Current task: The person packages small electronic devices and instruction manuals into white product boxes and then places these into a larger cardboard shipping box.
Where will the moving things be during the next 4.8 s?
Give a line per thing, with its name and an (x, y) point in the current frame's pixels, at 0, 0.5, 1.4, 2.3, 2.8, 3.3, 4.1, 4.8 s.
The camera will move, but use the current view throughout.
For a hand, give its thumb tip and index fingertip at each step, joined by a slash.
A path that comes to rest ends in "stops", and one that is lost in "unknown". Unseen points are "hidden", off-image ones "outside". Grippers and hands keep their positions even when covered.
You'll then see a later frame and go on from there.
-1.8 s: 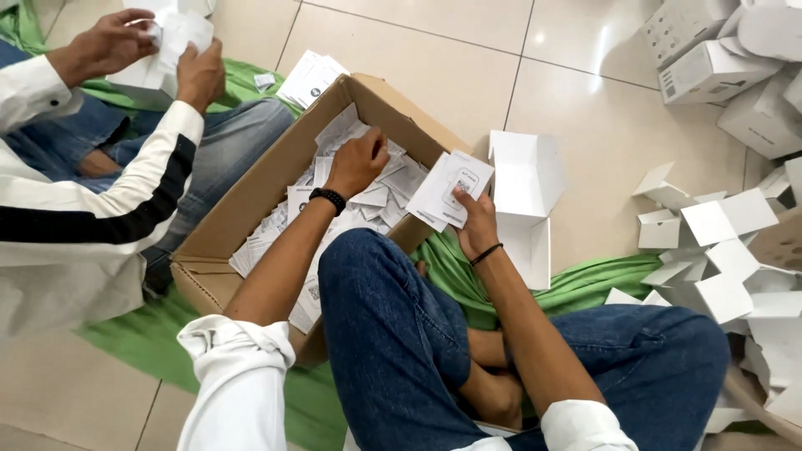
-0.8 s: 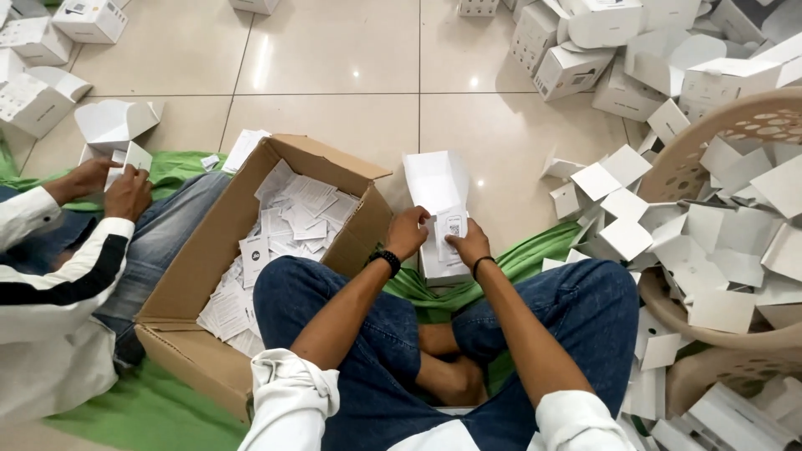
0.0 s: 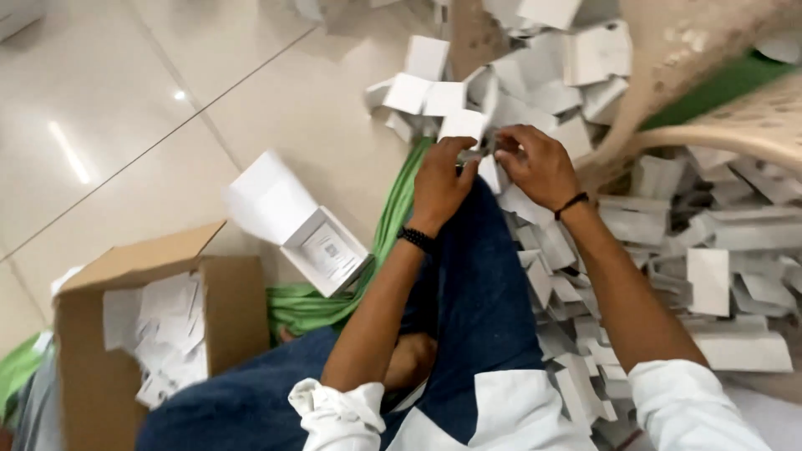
white product box: (316, 244) (316, 244) (316, 244) (331, 238) (323, 235) (321, 234) (322, 275) (322, 275)
folded white cardboard insert: hidden (649, 216) (630, 209) (342, 245) (343, 241) (342, 242) (346, 273) (346, 273)
white cardboard tray insert: (416, 119) (416, 119) (416, 119) (416, 119) (416, 119) (400, 125) (316, 222) (338, 230)
left hand: (475, 163)/(471, 145) (592, 238)/(598, 216) (555, 207)/(557, 189) (310, 239)/(301, 224) (327, 229)/(317, 212) (333, 212)/(322, 200) (314, 253)/(277, 226) (333, 259)/(291, 232)
right hand: (496, 161)/(498, 142) (637, 241)/(650, 206) (659, 195)/(658, 182) (361, 213)/(360, 208) (380, 154)/(382, 146) (397, 138)/(403, 124) (345, 220)/(359, 183) (360, 225)/(360, 213)

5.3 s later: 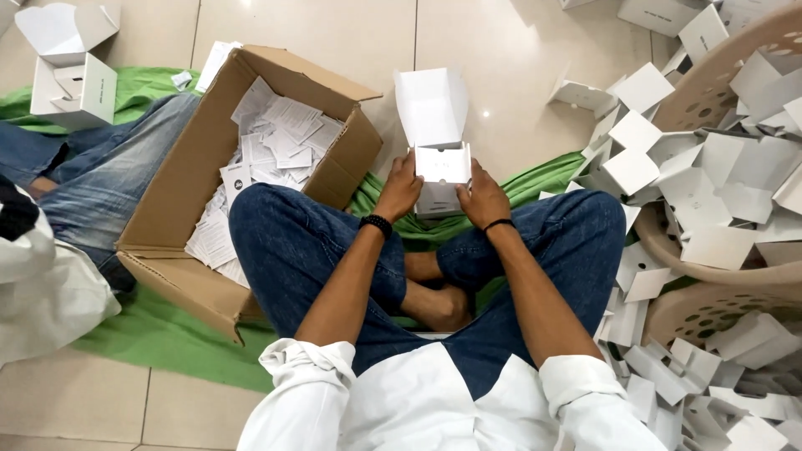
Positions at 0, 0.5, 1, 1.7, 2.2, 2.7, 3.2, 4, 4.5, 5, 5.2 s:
white product box: (437, 175) (437, 165) (435, 164) (437, 173) (436, 173) (441, 172) (438, 174) (453, 159) (451, 153) (445, 119) (440, 116)
left hand: (419, 178)/(413, 146) (419, 180)/(414, 164) (430, 183)/(427, 171) (385, 111)/(394, 117) (380, 122)/(396, 133) (415, 135)/(414, 129) (421, 188)/(407, 176) (428, 133)/(423, 136) (425, 161)/(421, 154) (369, 120)/(361, 86) (363, 112)/(353, 86)
right hand: (457, 186)/(473, 156) (458, 191)/(470, 164) (461, 203)/(468, 164) (505, 109)/(483, 113) (501, 133)/(486, 135) (482, 145)/(479, 133) (463, 186)/(475, 168) (490, 141)/(491, 133) (472, 163)/(483, 139) (455, 162)/(468, 158) (439, 146)/(457, 150)

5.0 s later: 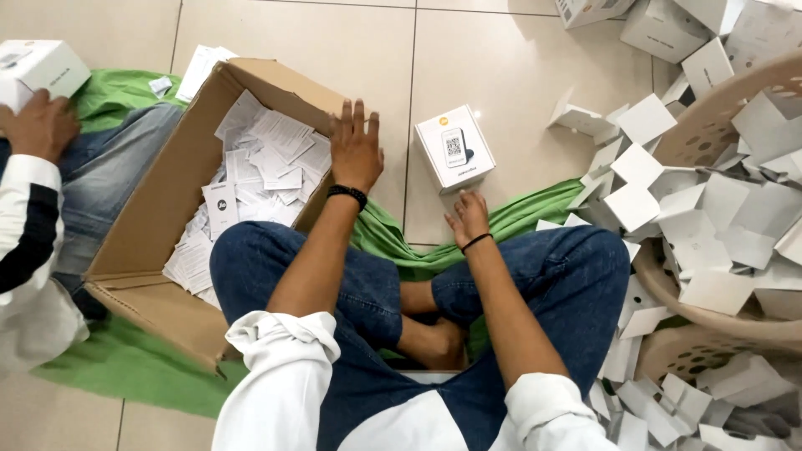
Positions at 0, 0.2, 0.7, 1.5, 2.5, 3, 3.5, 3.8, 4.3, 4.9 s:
white product box: (591, 10) (591, 10) (591, 10) (591, 10) (538, 39) (484, 151) (446, 173) (437, 190) (426, 201) (424, 174)
left hand: (379, 152)/(372, 116) (372, 142)/(363, 116) (377, 144)/(368, 132) (467, 181)/(467, 131) (467, 165)/(474, 127) (415, 163)/(420, 168) (400, 191)/(401, 179) (436, 219)/(434, 200) (438, 213)/(431, 184) (253, 196)/(243, 181)
right hand: (462, 194)/(474, 188) (446, 176)/(463, 179) (405, 67)/(404, 64) (560, 88)/(565, 80) (555, 54)/(543, 16) (531, 189)/(540, 178) (515, 183)/(529, 174) (486, 201)/(501, 184) (448, 236)/(459, 215) (313, 194)/(311, 176)

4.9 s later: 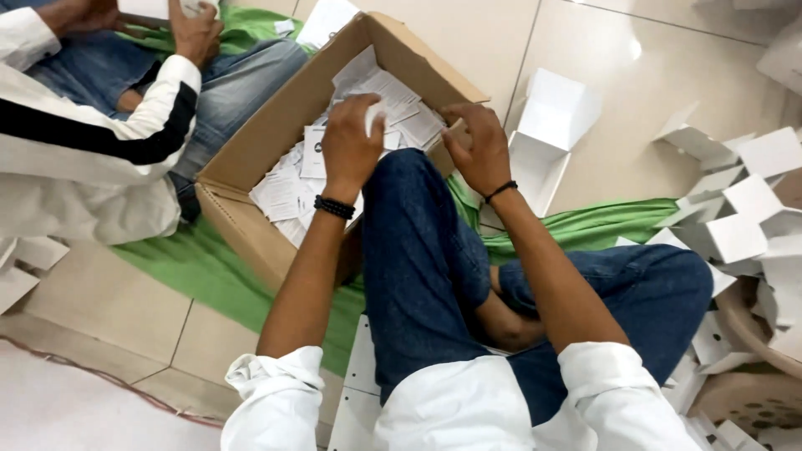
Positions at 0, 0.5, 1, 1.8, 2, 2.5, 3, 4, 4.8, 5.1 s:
white product box: (536, 163) (536, 163) (536, 163) (536, 163) (536, 163) (536, 163) (536, 163) (553, 157) (573, 163) (573, 163)
bunch of manuals with round logo: (316, 150) (317, 142) (287, 122) (314, 110) (307, 130) (316, 92) (443, 101) (541, 171) (575, 180) (575, 180)
left hand: (383, 120)/(378, 103) (324, 162)/(285, 141) (301, 142)/(306, 150) (307, 137)/(304, 135) (289, 109)/(288, 104) (313, 164)/(314, 151) (355, 83)/(352, 82) (514, 173)/(513, 155) outside outside
right hand: (444, 132)/(447, 112) (309, 93)/(308, 89) (313, 105)/(324, 79) (318, 103)/(317, 93) (312, 124)/(311, 111) (317, 92)/(317, 73) (453, 98)/(461, 82) (547, 167)/(567, 156) outside outside

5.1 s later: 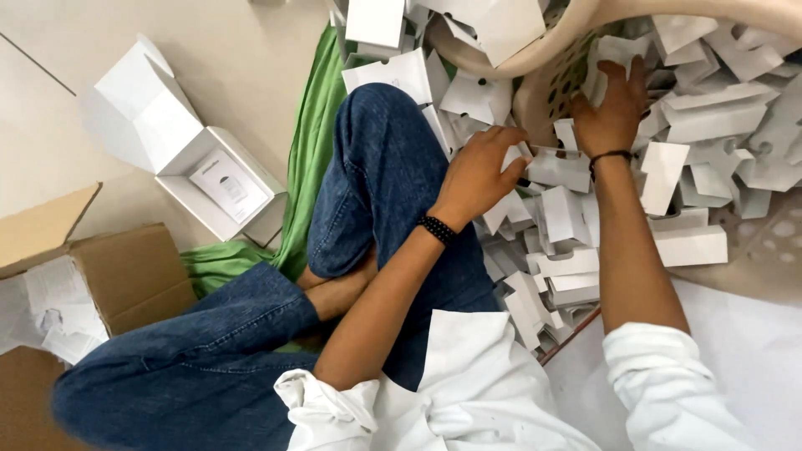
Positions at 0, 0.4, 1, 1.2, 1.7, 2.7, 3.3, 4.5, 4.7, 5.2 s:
white product box: (211, 175) (211, 175) (211, 175) (211, 175) (211, 175) (187, 185) (179, 209) stops
folded white cardboard insert: (617, 63) (609, 72) (608, 73) (611, 81) (496, 105) (211, 191) (184, 210) hidden hidden hidden
white cardboard tray insert: hidden hidden hidden hidden hidden (337, 52) (351, 43) (177, 217) (188, 215) (206, 212)
left hand: (525, 158)/(524, 135) (517, 148)/(516, 126) (517, 148)/(516, 127) (514, 149)/(514, 128) (452, 139)/(419, 87) (191, 189)/(189, 174) (243, 150)/(226, 130) (165, 221)/(159, 207) (183, 226)/(152, 215) (216, 241)/(186, 222)
right hand: (579, 100)/(600, 67) (591, 88)/(615, 81) (596, 93)/(600, 81) (605, 99)/(618, 98) (525, 154)/(536, 141) (272, 161)/(269, 148) (361, 68)/(349, 15) (216, 187)/(207, 140) (224, 203)/(220, 161) (240, 205)/(224, 159)

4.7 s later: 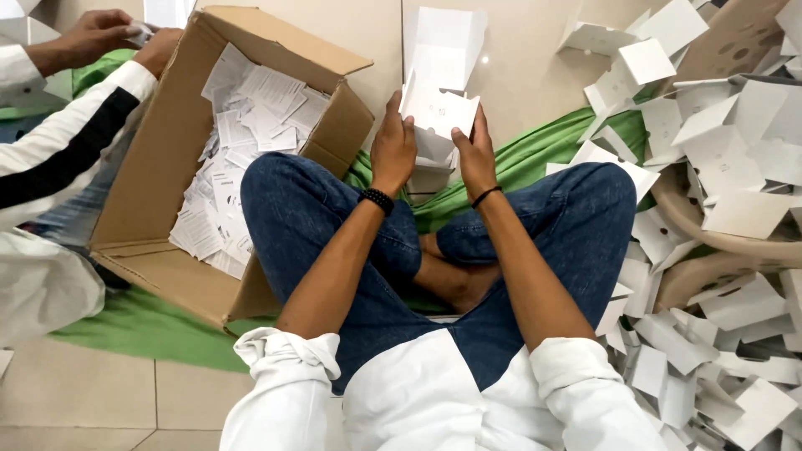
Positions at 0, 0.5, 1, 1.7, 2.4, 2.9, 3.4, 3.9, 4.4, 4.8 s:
white product box: (439, 106) (439, 106) (441, 113) (435, 118) (435, 114) (434, 111) (420, 116) (411, 121) (419, 122) (419, 123)
white cardboard tray insert: (440, 115) (438, 124) (437, 122) (432, 131) (434, 114) (430, 123) (425, 123) (416, 131) (425, 130) (427, 130)
left hand: (410, 117)/(398, 91) (403, 146)/(397, 115) (400, 147)/(395, 119) (396, 151)/(389, 145) (399, 124)/(398, 121) (390, 143)/(388, 139) (421, 149)/(432, 128) (421, 149)/(428, 140) (427, 160)/(425, 114) (429, 161)/(424, 112)
right hand: (453, 128)/(473, 99) (450, 139)/(474, 100) (441, 154)/(475, 101) (435, 157)/(468, 116) (443, 139)/(474, 96) (439, 152)/(465, 107) (447, 156)/(460, 107) (446, 162)/(451, 117) (448, 170)/(458, 126) (447, 172)/(456, 127)

